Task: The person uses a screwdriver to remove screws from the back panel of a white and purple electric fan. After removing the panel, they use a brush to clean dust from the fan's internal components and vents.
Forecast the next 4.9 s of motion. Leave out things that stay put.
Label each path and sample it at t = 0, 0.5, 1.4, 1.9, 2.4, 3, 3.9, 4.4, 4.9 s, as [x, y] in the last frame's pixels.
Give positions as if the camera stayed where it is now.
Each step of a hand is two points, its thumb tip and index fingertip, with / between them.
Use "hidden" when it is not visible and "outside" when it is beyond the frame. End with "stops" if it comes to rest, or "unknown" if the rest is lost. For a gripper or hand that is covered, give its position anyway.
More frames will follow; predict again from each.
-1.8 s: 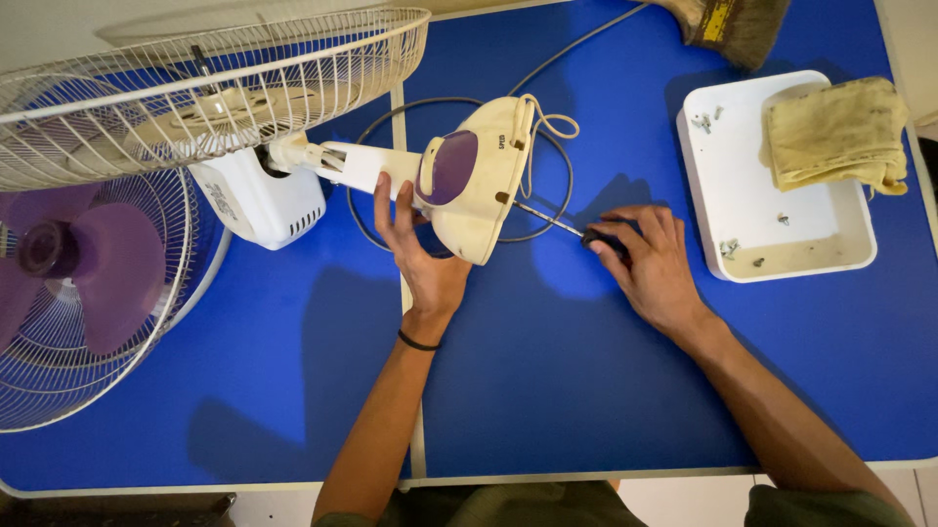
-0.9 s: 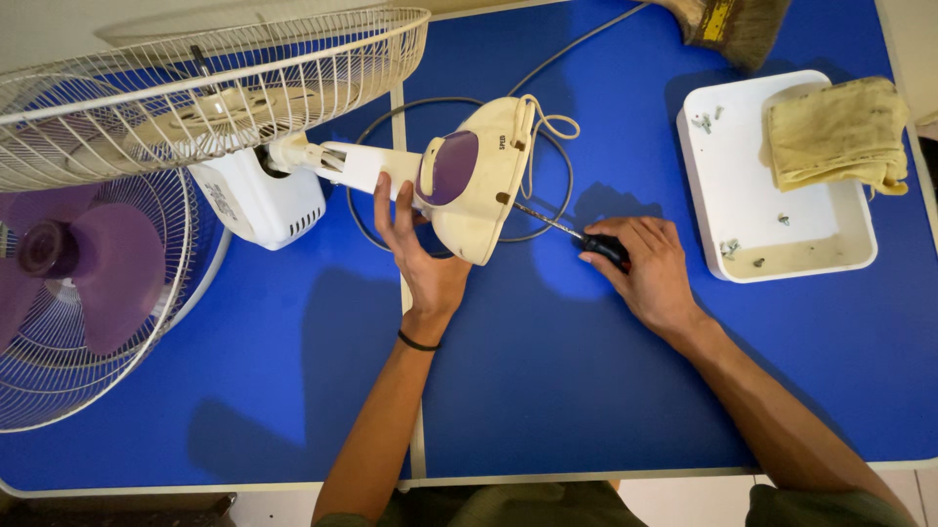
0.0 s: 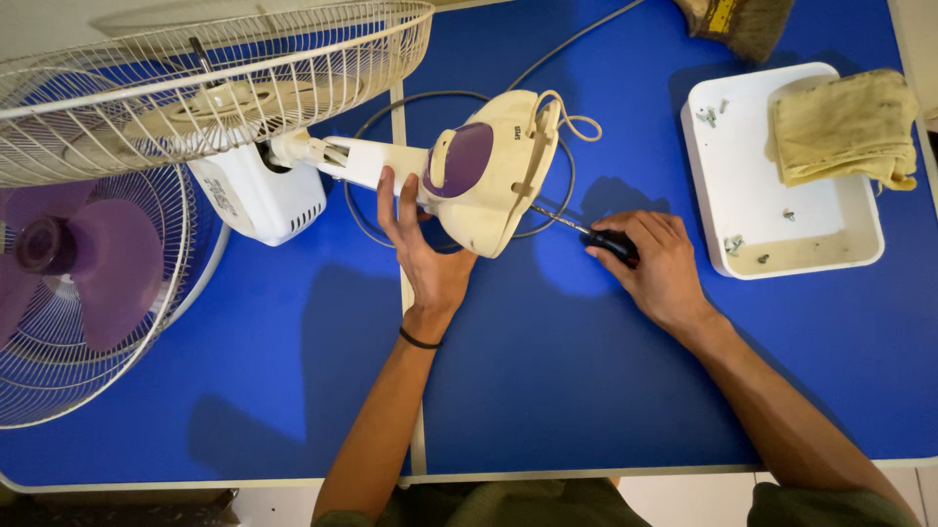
white back panel with barcode: [533, 176] [535, 172] [545, 165] [553, 165] [555, 172] [563, 183] [602, 219] [682, 225] [807, 174]
left hand: [491, 223]/[408, 175] [495, 224]/[409, 173] [495, 223]/[409, 169] [490, 215]/[410, 165] [492, 205]/[411, 170] [496, 209]/[411, 173] [560, 258]/[589, 234] [645, 256]/[697, 221] [756, 204]/[793, 149]
right hand: [591, 252]/[602, 231] [593, 252]/[603, 230] [602, 259]/[612, 237] [544, 221]/[547, 198] [529, 205]/[522, 184] [548, 208]/[533, 178] [594, 256]/[586, 232] [680, 257]/[677, 240] [787, 234]/[786, 226]

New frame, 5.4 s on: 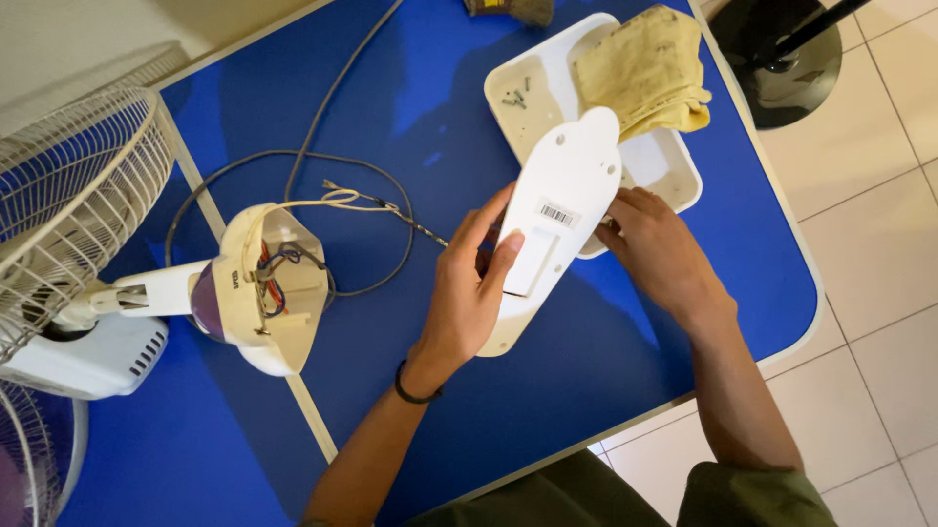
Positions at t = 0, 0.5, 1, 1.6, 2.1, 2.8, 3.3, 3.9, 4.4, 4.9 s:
white back panel with barcode: [550, 227] [524, 283] [424, 372] [287, 440] [149, 446] outside outside outside outside outside
left hand: [522, 234]/[516, 182] [481, 289]/[480, 239] [371, 383]/[377, 344] [197, 470]/[213, 438] [41, 499]/[43, 470] outside outside outside [25, 524]/[4, 481] [153, 498]/[139, 441]
right hand: [591, 225]/[591, 208] [615, 246]/[573, 237] [476, 343]/[460, 339] [313, 386]/[313, 381] [112, 477]/[123, 467] outside outside outside [2, 467]/[97, 467] [114, 441]/[197, 445]

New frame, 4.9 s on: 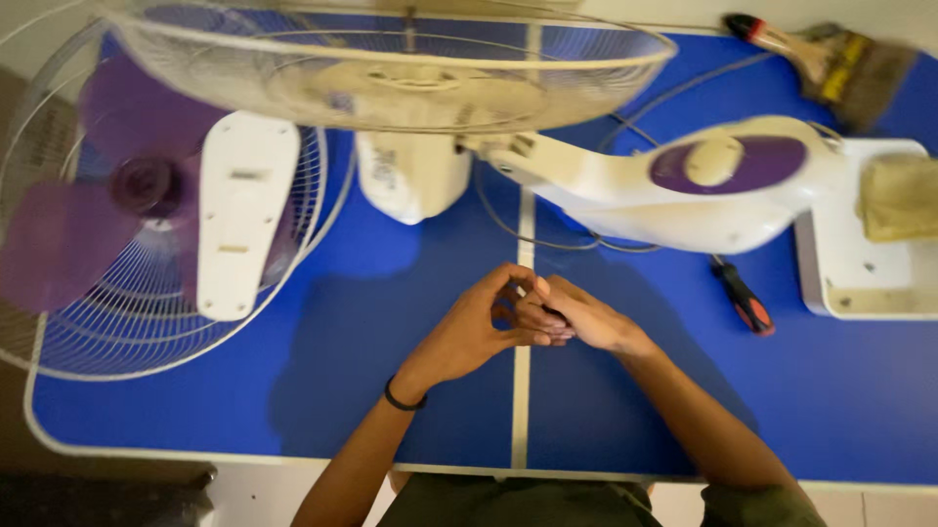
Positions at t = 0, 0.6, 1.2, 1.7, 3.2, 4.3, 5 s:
wooden-handled paintbrush: [825, 64] [825, 64] [825, 64] [825, 64] [786, 102] [850, 240] [754, 243]
left hand: [547, 342]/[538, 290] [681, 351]/[675, 300] [797, 278]/[816, 232] [847, 192]/[867, 145] [861, 115]/[853, 65] [884, 266]/[915, 198] [697, 252]/[687, 191]
right hand: [544, 277]/[564, 320] [688, 303]/[698, 342] [806, 271]/[786, 285] [894, 138]/[888, 142] [895, 40]/[927, 13] outside/[922, 198] [859, 233]/[826, 200]

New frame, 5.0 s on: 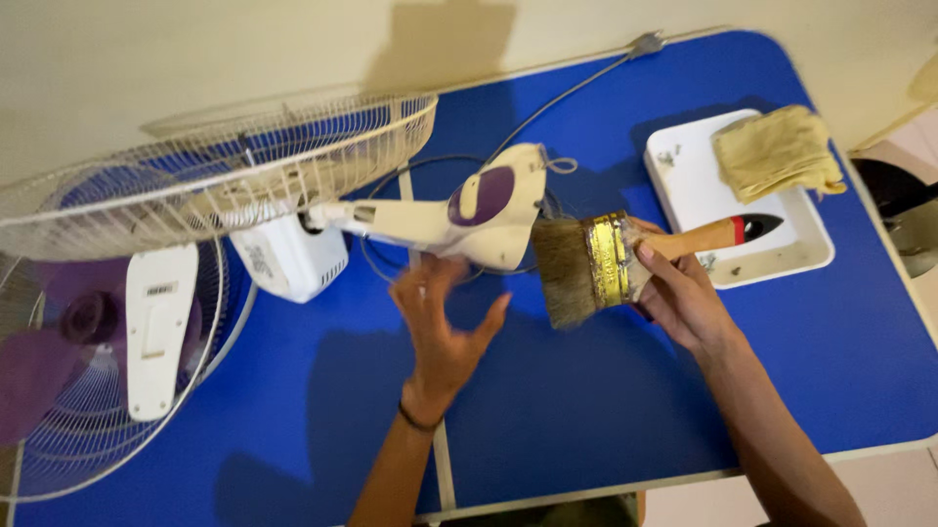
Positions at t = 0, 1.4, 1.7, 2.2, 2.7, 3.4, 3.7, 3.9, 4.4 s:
white and purple fan body: [374, 217] [349, 242] stops
wooden-handled paintbrush: [638, 255] [569, 288] [599, 287] [575, 311] [584, 308] [578, 307] [598, 292] [599, 307] [586, 302]
left hand: [505, 301]/[458, 260] [468, 306]/[412, 229] [489, 272]/[478, 209] [502, 220]/[520, 201] [490, 217]/[500, 191] stops
right hand: [645, 248]/[627, 221] [546, 301]/[539, 259] [578, 301]/[580, 260] [537, 303]/[546, 263] [551, 285]/[549, 257] [546, 293]/[535, 268] [567, 289]/[547, 248] [567, 303]/[554, 271] [554, 291]/[537, 252]

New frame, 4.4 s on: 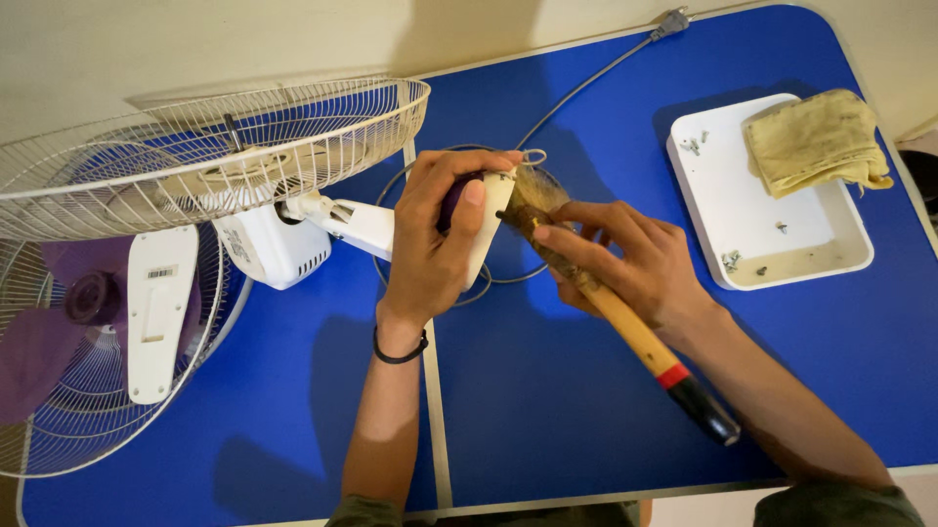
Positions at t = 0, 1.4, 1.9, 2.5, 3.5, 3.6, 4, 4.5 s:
white and purple fan body: [352, 218] [348, 219] [324, 221] [290, 221] [302, 227] stops
left hand: [485, 185]/[507, 166] [504, 227]/[502, 173] [457, 239]/[454, 184] [450, 230]/[440, 191] [467, 234]/[460, 201] [465, 236]/[459, 204] [474, 240]/[463, 208] [471, 241]/[466, 208]
right hand: [562, 274]/[542, 232] [568, 281]/[546, 242] [547, 292]/[537, 252] [550, 283]/[524, 241] [544, 286]/[552, 220] [551, 279]/[555, 206] [564, 277]/[554, 208] [549, 301]/[536, 246]

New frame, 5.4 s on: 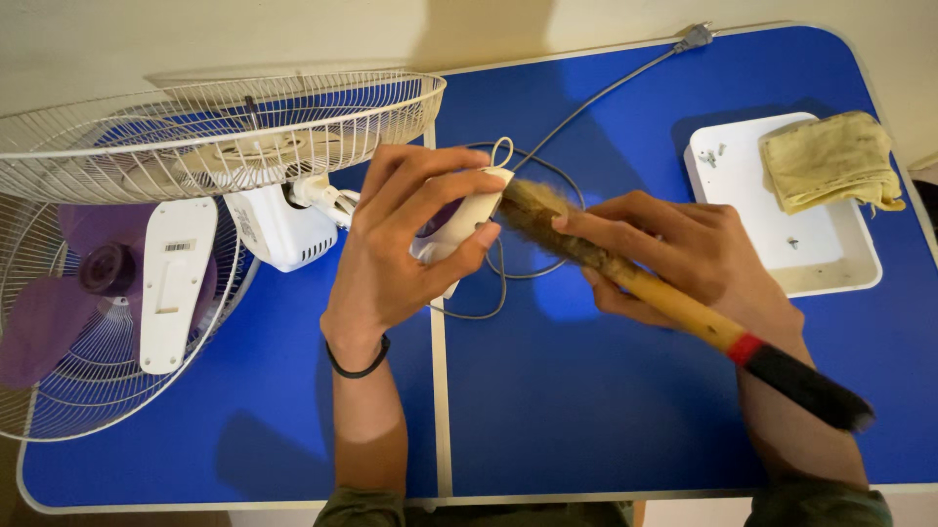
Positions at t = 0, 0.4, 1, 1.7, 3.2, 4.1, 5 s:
wooden-handled paintbrush: [623, 274] [595, 275] [593, 267] [599, 267] [627, 260] [615, 273] [568, 289]
right hand: [594, 266]/[570, 215] [559, 271]/[537, 216] [550, 270]/[535, 203] [557, 273]/[542, 205] [584, 264]/[575, 197] [566, 269]/[557, 206] [533, 311]/[513, 267]

